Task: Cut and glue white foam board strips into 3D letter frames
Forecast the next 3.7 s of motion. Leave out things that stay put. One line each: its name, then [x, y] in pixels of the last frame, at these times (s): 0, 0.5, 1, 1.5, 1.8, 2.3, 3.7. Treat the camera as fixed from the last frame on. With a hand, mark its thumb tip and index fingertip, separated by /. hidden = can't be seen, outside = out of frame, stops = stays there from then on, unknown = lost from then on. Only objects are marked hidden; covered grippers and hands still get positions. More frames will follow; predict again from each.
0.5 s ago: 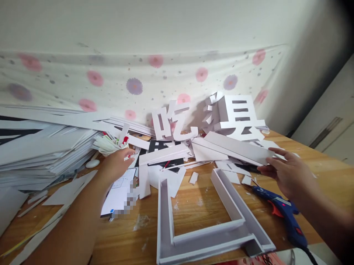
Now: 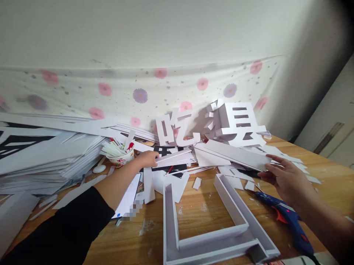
long white foam strip: [238, 155] [235, 158] [229, 163] [234, 160] [238, 158] [239, 158] [217, 163]
left hand: [159, 160]/[158, 156] [162, 160]/[162, 154] [155, 167]/[155, 162] [149, 155]/[146, 152] [154, 166]/[153, 162] [159, 152]/[158, 147] [123, 227]/[124, 192]
right hand: [261, 165]/[265, 156] [262, 169]/[264, 159] [254, 170]/[255, 160] [261, 169]/[263, 159] [266, 167]/[267, 158] [270, 168]/[270, 157] [248, 178]/[248, 166]

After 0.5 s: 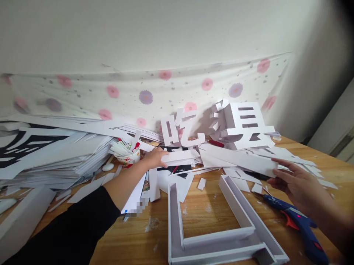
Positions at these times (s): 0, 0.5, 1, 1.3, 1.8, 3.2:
long white foam strip: [241, 159] [234, 163] [239, 161] [243, 159] [245, 159] [221, 164]
shorter white foam strip: [180, 157] [176, 160] stops
left hand: [166, 160]/[167, 153] [160, 166]/[159, 161] [154, 155]/[151, 151] [159, 165]/[157, 161] [163, 151]/[162, 147] [129, 222]/[131, 189]
right hand: [268, 171]/[271, 160] [260, 171]/[262, 161] [267, 171]/[270, 160] [273, 168]/[275, 159] [277, 170]/[277, 159] [254, 179]/[254, 168]

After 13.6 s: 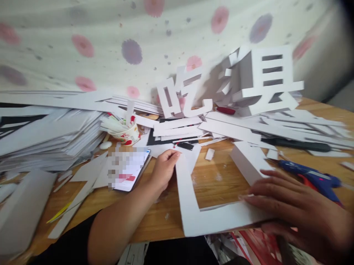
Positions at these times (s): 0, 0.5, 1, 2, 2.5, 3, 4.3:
U-shaped foam letter frame with walls: [226, 208] [227, 205] [228, 208] [233, 208] [233, 208] [235, 211] [213, 216]
flat white foam letter face panel: [226, 219] [229, 211] [230, 213] [234, 218] [234, 218] [236, 218] [209, 219]
left hand: [181, 153]/[182, 157] [183, 152]/[180, 152] [182, 153]/[180, 152] [184, 151]/[183, 155] [185, 153]/[185, 155] [187, 152]/[190, 157] [188, 149]/[189, 154]

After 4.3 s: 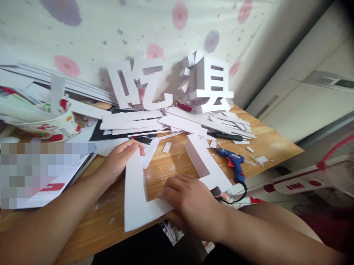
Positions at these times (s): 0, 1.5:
U-shaped foam letter frame with walls: [160, 206] [194, 171]
left hand: [141, 144]/[143, 150] [158, 213]/[167, 194]
right hand: [162, 214]/[166, 206] [165, 214]/[161, 200]

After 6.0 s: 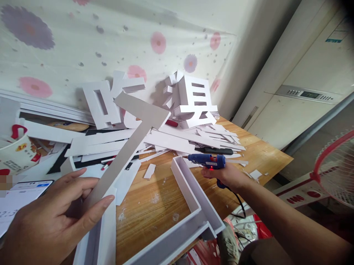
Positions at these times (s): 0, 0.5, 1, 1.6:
blue hot glue gun: [209, 160] [209, 160] [202, 163] [200, 163]
right hand: [202, 174]/[203, 171] [200, 173]/[201, 170] [194, 174]/[195, 171] [193, 172]/[193, 169]

